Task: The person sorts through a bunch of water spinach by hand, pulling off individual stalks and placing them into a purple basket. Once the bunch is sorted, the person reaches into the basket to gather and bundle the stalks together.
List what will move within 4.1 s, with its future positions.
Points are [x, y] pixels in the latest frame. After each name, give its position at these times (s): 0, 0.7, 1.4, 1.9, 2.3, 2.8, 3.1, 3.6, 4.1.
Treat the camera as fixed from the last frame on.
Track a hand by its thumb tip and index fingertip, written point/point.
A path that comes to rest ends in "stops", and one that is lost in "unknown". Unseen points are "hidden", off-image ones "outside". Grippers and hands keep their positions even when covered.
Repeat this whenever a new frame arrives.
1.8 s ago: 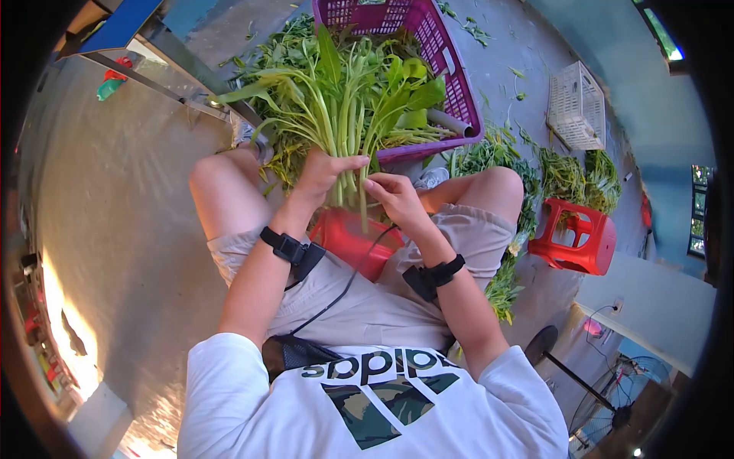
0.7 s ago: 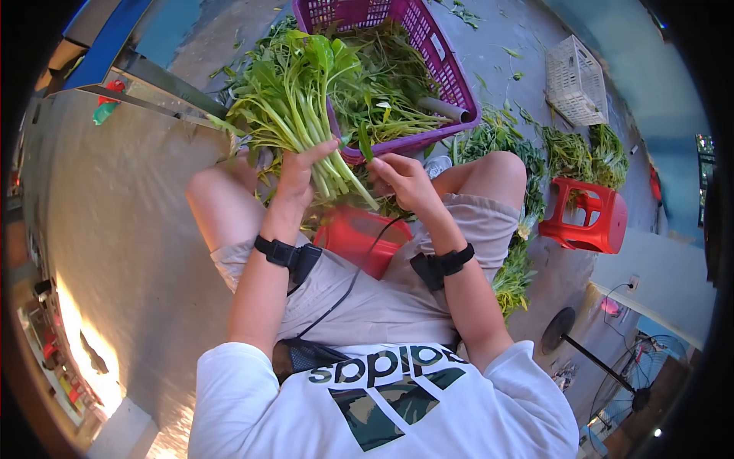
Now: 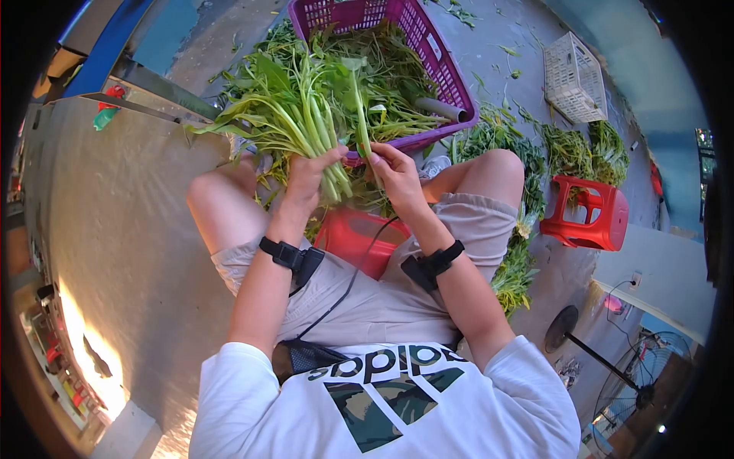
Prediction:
bunch of water spinach: [298, 117] [308, 121] [268, 112] [275, 106] [268, 106] [266, 101] [276, 112] [296, 121] [307, 126]
water spinach stalk: hidden hidden hidden [374, 127] [380, 110] [427, 65] [391, 98] [358, 113] [366, 117]
left hand: [342, 151]/[335, 140] [347, 155]/[345, 147] [311, 136]/[307, 130] [311, 128]/[308, 124] [305, 128]/[301, 122] [307, 134]/[308, 126] [328, 151]/[326, 138] [349, 168]/[343, 154] [355, 168]/[355, 155]
right hand: [369, 155]/[363, 150] [352, 171]/[350, 157] [393, 124]/[392, 120] [392, 130]/[392, 127] [401, 108]/[402, 108] [440, 117]/[430, 121] [394, 154]/[384, 147] [357, 170]/[356, 154] [361, 170]/[364, 158]

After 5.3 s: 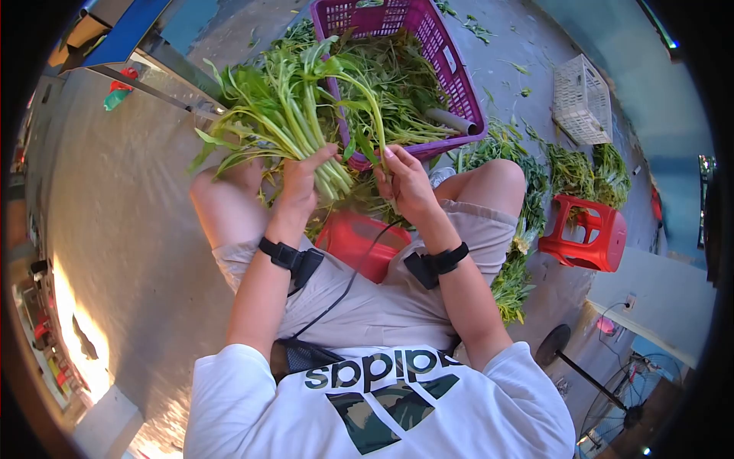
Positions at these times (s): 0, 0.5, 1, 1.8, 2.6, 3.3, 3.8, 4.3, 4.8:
bunch of water spinach: [284, 120] [311, 118] [318, 119] [327, 125] [285, 100] [286, 96] [278, 104] [320, 116] [333, 116]
water spinach stalk: [376, 115] [357, 133] [363, 132] [375, 137] hidden hidden hidden hidden hidden
water spinach stalk: hidden hidden hidden hidden hidden [406, 75] [397, 102] [403, 125] [412, 123]
left hand: [332, 149]/[325, 139] [355, 158]/[348, 141] [357, 159]/[352, 145] [352, 177]/[352, 160] [316, 140]/[314, 126] [318, 139]/[315, 124] [318, 144]/[316, 128] [360, 182]/[355, 164] [373, 191]/[366, 168]
right hand: [387, 150]/[378, 155] [362, 166]/[357, 178] [371, 156]/[364, 171] [366, 161]/[360, 164] [374, 135]/[372, 134] [441, 37]/[434, 28] [411, 127]/[392, 127] [400, 141]/[384, 134] [406, 134]/[397, 127]

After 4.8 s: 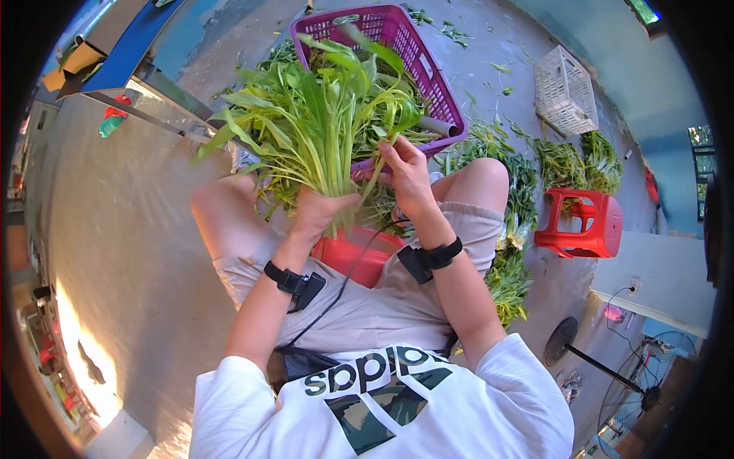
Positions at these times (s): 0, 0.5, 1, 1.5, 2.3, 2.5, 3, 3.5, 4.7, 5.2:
bunch of water spinach: [315, 132] [294, 135] [264, 144] [269, 144] [273, 147] [274, 147] [276, 148] [297, 133] [320, 111] [264, 107]
water spinach stalk: [388, 132] [396, 128] [381, 124] [371, 127] [356, 146] [355, 144] [358, 141] [376, 140] hidden hidden
left hand: [357, 198]/[350, 178] [333, 183]/[325, 172] [312, 171]/[300, 163] [313, 169]/[306, 165] [316, 170]/[309, 165] [316, 170]/[309, 166] [318, 171]/[311, 163] [340, 179]/[336, 162] [341, 182]/[338, 160] [294, 146]/[289, 140]
right hand: [382, 143]/[375, 137] [388, 152]/[386, 137] [385, 149]/[389, 156] [380, 149]/[371, 157] [375, 154]/[368, 158] [377, 153]/[369, 154] [375, 153]/[371, 165] [382, 147]/[369, 140] [339, 179]/[334, 160] [432, 101]/[426, 100]

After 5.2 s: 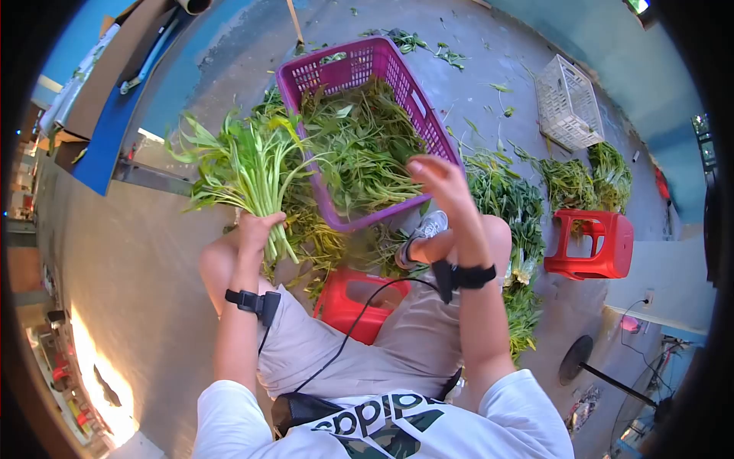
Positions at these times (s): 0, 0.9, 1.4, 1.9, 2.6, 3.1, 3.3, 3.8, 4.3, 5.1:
bunch of water spinach: [250, 174] [274, 162] [273, 166] [272, 162] [343, 183] [353, 174] [365, 170] [351, 188] stops
bunch of water spinach: hidden [365, 192] [368, 177] [404, 76] [444, 100] [436, 103] [419, 102] [280, 182] [258, 183] [285, 179]
water spinach stalk: hidden hidden hidden hidden hidden [455, 132] [455, 132] [455, 132] [446, 131] [357, 178]
left hand: [282, 215]/[277, 207] [300, 189]/[295, 182] [292, 190]/[290, 186] [296, 187]/[292, 178] [356, 217]/[348, 206] [370, 209]/[350, 189] [370, 179]/[348, 165] [307, 221]/[303, 210] [279, 227]/[278, 217] [324, 241]/[316, 224]
right hand: [413, 164]/[410, 160] [362, 212]/[378, 207] [396, 172]/[397, 170] [418, 108]/[423, 111] [445, 135]/[442, 127] [438, 137]/[435, 127] [421, 140]/[417, 132] [318, 272]/[318, 210] [415, 131]/[416, 143] [324, 228]/[332, 236]

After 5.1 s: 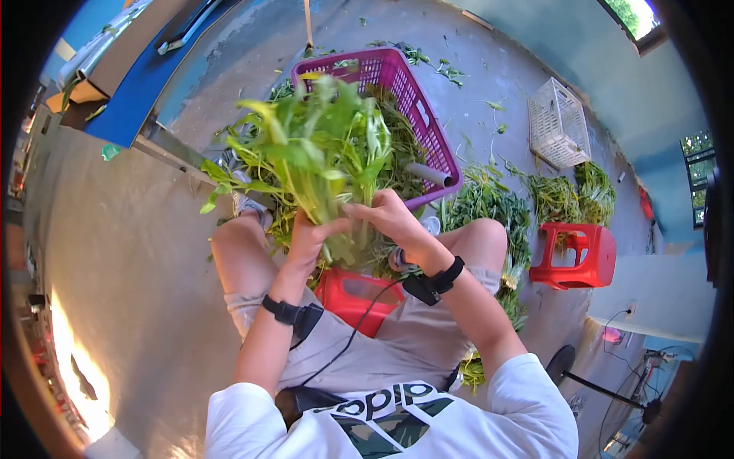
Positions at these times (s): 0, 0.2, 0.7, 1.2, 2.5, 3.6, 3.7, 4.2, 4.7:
bunch of water spinach: [312, 161] [316, 183] [279, 186] [334, 197] [305, 200] [301, 197] [301, 196] [305, 194] [281, 198]
water spinach stalk: [370, 172] [388, 183] [408, 185] [393, 184] hidden hidden hidden hidden hidden
left hand: [346, 221]/[339, 205] [344, 239]/[338, 210] [313, 229]/[309, 215] [359, 250]/[352, 227] [326, 250]/[324, 231] [336, 236]/[327, 222] [337, 237]/[329, 222] [333, 234]/[321, 220] [315, 233]/[301, 219]
right hand: [347, 209]/[352, 218] [351, 229]/[348, 231] [372, 231]/[374, 230] [351, 234]/[356, 237] [372, 277]/[386, 282] [341, 245]/[337, 224] [339, 245]/[335, 224] [340, 240]/[343, 230] [346, 234]/[344, 234]

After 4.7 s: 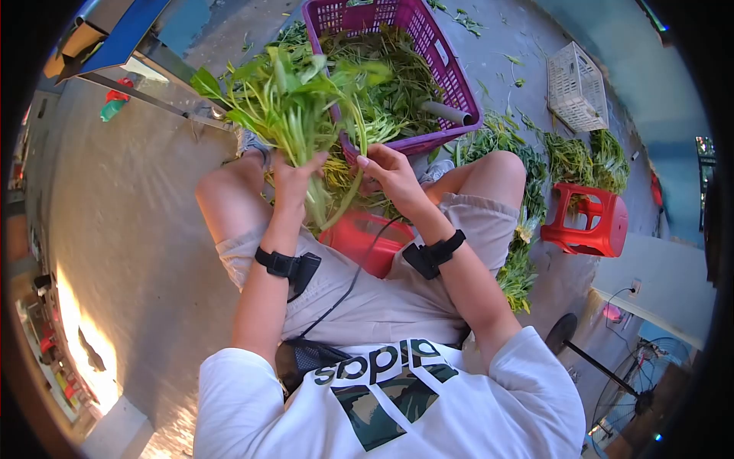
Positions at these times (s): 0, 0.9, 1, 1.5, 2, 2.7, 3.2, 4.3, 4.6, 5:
bunch of water spinach: [289, 120] [335, 123] [338, 123] [335, 121] [312, 117] [315, 117] [263, 126] [300, 127] [304, 118] [270, 122]
water spinach stalk: hidden hidden hidden hidden hidden [360, 137] [402, 121] [358, 129] [360, 130] [392, 130]
left hand: [326, 158]/[310, 143] [362, 174]/[351, 147] [362, 174]/[351, 147] [355, 172]/[345, 151] [340, 159]/[325, 139] [334, 156]/[328, 143] [295, 142]/[284, 138] [338, 153]/[330, 143] [341, 155]/[330, 141] [296, 140]/[293, 140]
right hand: [361, 157]/[358, 159] [366, 153]/[366, 151] [367, 154]/[368, 156] [369, 167]/[368, 165] [354, 168]/[357, 160] [337, 186]/[347, 171] [387, 145]/[387, 139] [343, 173]/[348, 171] [347, 168]/[353, 166] [376, 158]/[377, 165]

